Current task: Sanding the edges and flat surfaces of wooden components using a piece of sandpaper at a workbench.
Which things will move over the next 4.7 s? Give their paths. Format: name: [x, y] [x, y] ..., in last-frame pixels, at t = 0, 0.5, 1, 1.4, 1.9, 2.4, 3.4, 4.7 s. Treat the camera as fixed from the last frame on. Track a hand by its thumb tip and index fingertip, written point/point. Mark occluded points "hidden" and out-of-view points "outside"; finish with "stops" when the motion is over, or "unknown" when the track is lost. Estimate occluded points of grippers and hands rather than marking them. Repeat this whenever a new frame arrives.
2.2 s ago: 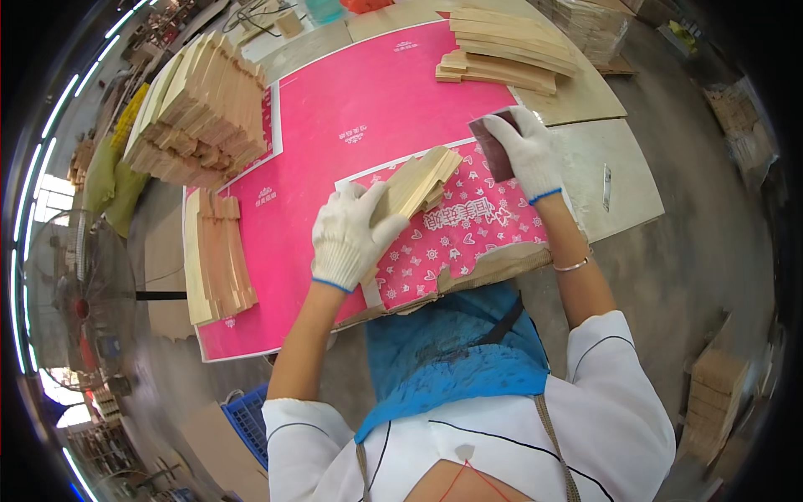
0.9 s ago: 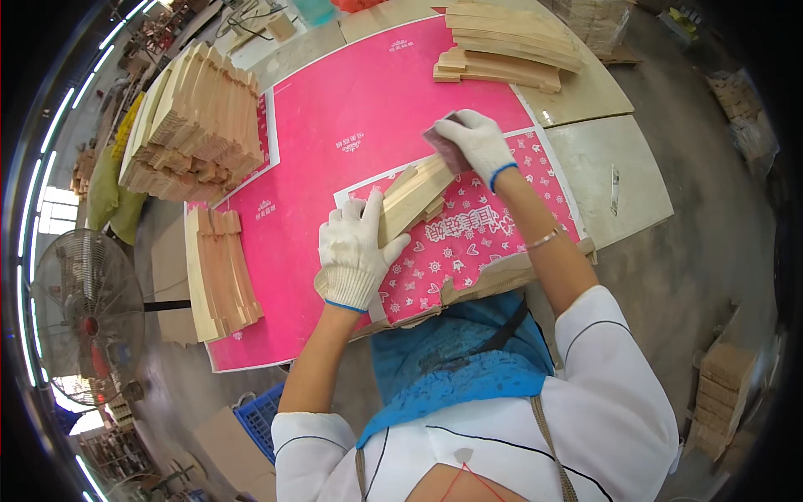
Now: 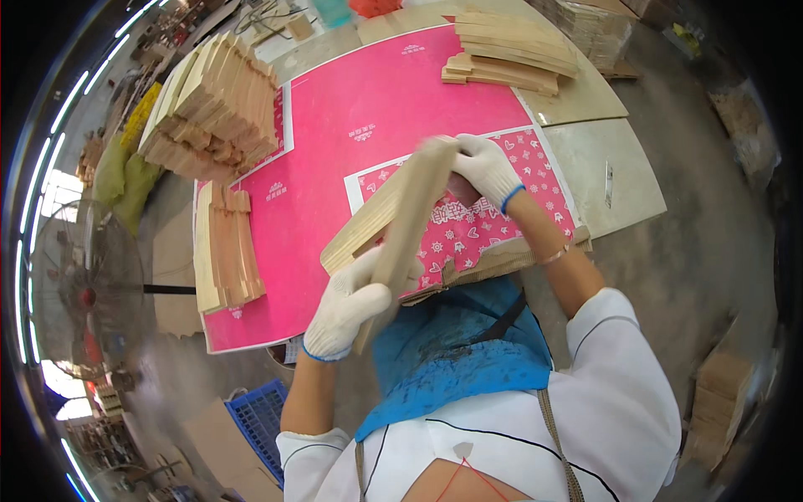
dark red sandpaper: [462, 186] [419, 197] [422, 228] [425, 239] [438, 233] [443, 194] [452, 212] [236, 208]
bundle of notched wooden slats: [404, 238] [393, 276] [397, 278] [397, 276] [401, 277] [351, 255] [209, 244] [222, 225]
left hand: [387, 276]/[405, 249] [372, 271]/[405, 258] [379, 274]/[407, 262] [379, 272]/[407, 258] [385, 275]/[415, 274] [344, 273]/[371, 249] [193, 242]/[181, 231] [221, 244]/[196, 233]
right hand: [442, 149]/[445, 147] [409, 187]/[412, 177] [412, 220]/[419, 213] [415, 231]/[421, 224] [419, 218]/[425, 211] [429, 170]/[423, 164] [444, 192]/[440, 187] [234, 210]/[241, 201]

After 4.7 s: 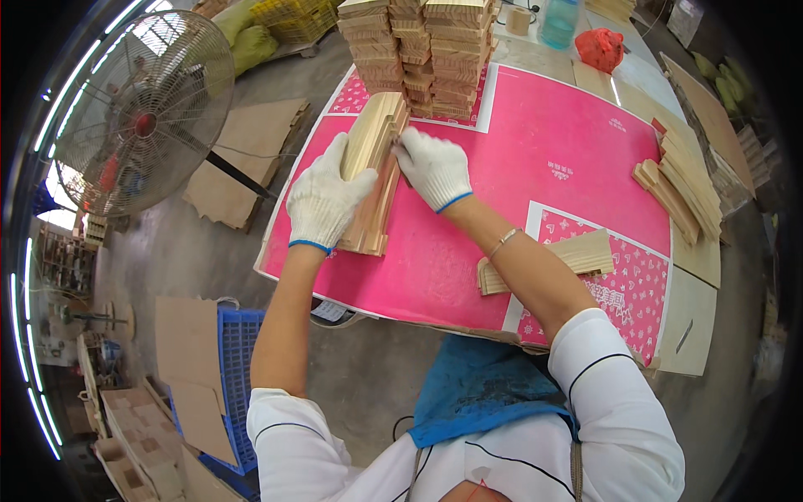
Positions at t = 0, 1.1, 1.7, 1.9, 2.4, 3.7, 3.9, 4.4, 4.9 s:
dark red sandpaper: [399, 147] [445, 228] [573, 233] [628, 242] [592, 293] [595, 252] [582, 221] [641, 274] [629, 236]
bundle of notched wooden slats: [365, 151] [350, 165] [372, 147] [350, 159] stops
bundle of notched wooden slats: [558, 257] [558, 257] [558, 257] [558, 257] [560, 257] [560, 252] [565, 253] [575, 253] [574, 286]
left hand: [370, 174]/[338, 140] [333, 164]/[314, 140] [400, 191]/[371, 131] [522, 273]/[532, 214] [536, 277]/[546, 228] [536, 276]/[541, 228] [537, 274]/[544, 227] [541, 274]/[552, 222] [539, 320]/[544, 294]
right hand: [395, 147]/[409, 145] [436, 208]/[439, 199] [576, 217]/[573, 209] [635, 225]/[625, 224] [604, 270]/[601, 268] [606, 237]/[600, 237] [587, 207]/[587, 206] [645, 260]/[638, 254] [635, 220]/[627, 213]

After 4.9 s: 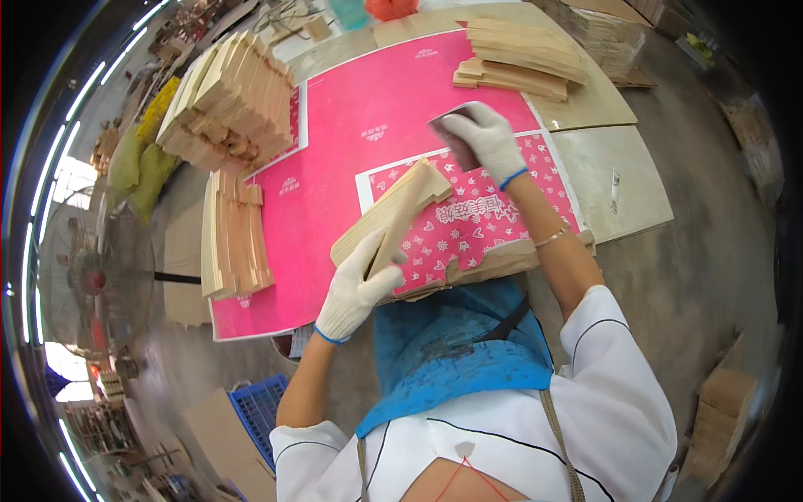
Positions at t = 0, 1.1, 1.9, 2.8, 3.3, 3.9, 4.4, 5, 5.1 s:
dark red sandpaper: [457, 141] [434, 188] [405, 201] [386, 195] [413, 209] [418, 176] [376, 207] [393, 193] [428, 168]
bundle of notched wooden slats: [395, 223] [392, 280] [387, 283] [332, 208] [313, 188] [304, 192] [435, 251] [325, 197] [291, 216]
left hand: [395, 269]/[395, 244] [375, 275]/[409, 268] [376, 262]/[385, 231] [364, 229]/[353, 216] [356, 212]/[351, 211] [365, 223]/[356, 218] [410, 255]/[402, 237] [383, 241]/[375, 226] [336, 226]/[333, 213]
right hand: [446, 124]/[443, 122] [422, 171]/[424, 164] [393, 175]/[397, 194] [370, 182]/[377, 176] [403, 190]/[407, 186] [401, 159]/[407, 160] [373, 190]/[375, 185] [389, 177]/[386, 168] [411, 156]/[405, 152]

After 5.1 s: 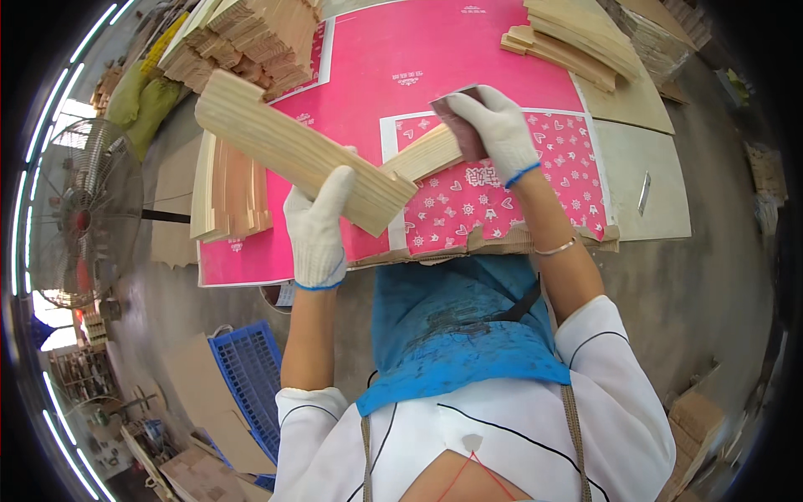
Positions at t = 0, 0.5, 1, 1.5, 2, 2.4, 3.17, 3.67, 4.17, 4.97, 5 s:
dark red sandpaper: [463, 124] [431, 200] [440, 213] [438, 141] [513, 156] [463, 115] [511, 137] [510, 121] [508, 158] [463, 165] [459, 173]
bundle of notched wooden slats: [305, 153] [319, 157] [337, 154] [412, 209] [426, 167] [428, 158] [428, 152] [430, 155] [435, 157] [408, 250] [410, 253]
left hand: [356, 171]/[352, 157] [332, 171]/[345, 156] [337, 156]/[350, 142] [389, 201]/[407, 192] [415, 165]/[409, 142] [428, 188]/[412, 139] [425, 183]/[411, 137] [424, 179]/[411, 143] [431, 190]/[413, 142] [387, 231]/[437, 237] [386, 230]/[436, 234]
right hand: [447, 108]/[440, 103] [405, 176]/[394, 179] [428, 173]/[421, 174] [427, 132]/[429, 119] [506, 133]/[504, 133] [455, 93]/[466, 91] [501, 113]/[509, 116] [511, 96]/[506, 103] [509, 130]/[513, 135] [461, 141]/[463, 135] [455, 148]/[458, 141]

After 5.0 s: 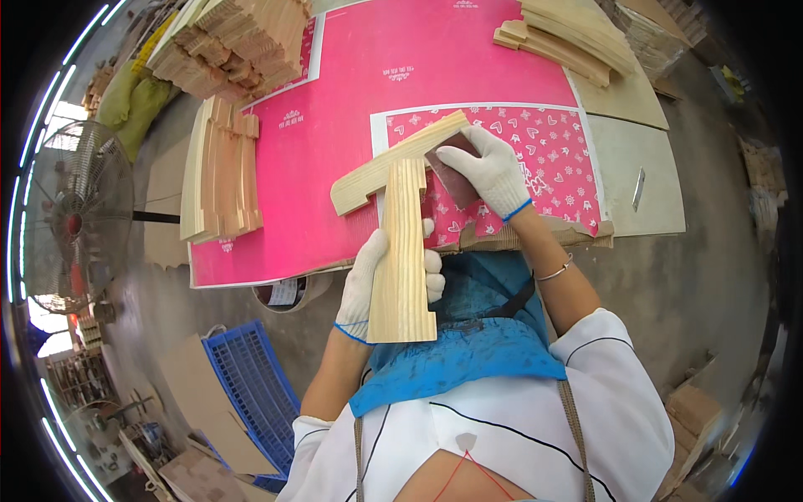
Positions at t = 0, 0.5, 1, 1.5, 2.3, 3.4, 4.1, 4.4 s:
dark red sandpaper: [453, 169] [445, 223] [456, 206] [456, 181] [453, 218] [444, 200] [482, 182] [509, 170]
bundle of notched wooden slats: [404, 251] [407, 250] [408, 249] [412, 251] [408, 251] [412, 246] [175, 172] [199, 154]
left hand: [380, 228]/[431, 232] [377, 230]/[431, 227] [379, 230]/[430, 226] [381, 231]/[432, 226] [384, 233]/[432, 230] [381, 226]/[433, 225] [178, 161]/[178, 150] [229, 163]/[182, 140]
right hand: [449, 145]/[452, 138] [439, 210]/[446, 203] [447, 180]/[454, 175] [454, 158]/[459, 150] [446, 205]/[449, 198] [439, 193]/[447, 189] [485, 161]/[484, 158] [511, 147]/[510, 146]

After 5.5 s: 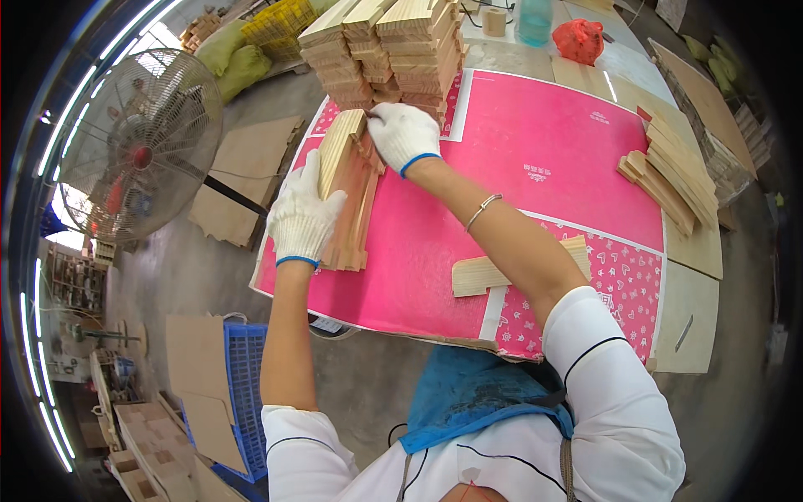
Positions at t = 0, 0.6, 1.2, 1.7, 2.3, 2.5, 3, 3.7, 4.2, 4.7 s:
dark red sandpaper: [373, 117] [520, 167] [576, 268] [612, 270] [586, 285] [585, 258] [582, 288] [581, 286] [604, 281] [558, 306]
bundle of notched wooden slats: [336, 163] [344, 182] stops
bundle of notched wooden slats: [502, 271] [502, 271] [529, 257] [538, 258] [527, 258] [527, 258] [530, 258] [512, 271] [481, 272] [479, 270]
left hand: [339, 194]/[309, 153] [354, 188]/[320, 141] [513, 286]/[519, 239] [516, 265]/[517, 240] [512, 285]/[517, 238] [513, 285]/[518, 240] [515, 284]/[519, 239] [509, 345]/[526, 304] [483, 275]/[498, 258] [454, 269]/[485, 247]
right hand: [372, 122]/[378, 124] [528, 154]/[518, 153] [585, 251]/[586, 251] [620, 254]/[610, 250] [594, 265]/[593, 262] [598, 244]/[595, 243] [587, 275]/[589, 273] [586, 269]/[582, 258] [615, 261]/[602, 247] [568, 288]/[562, 275]

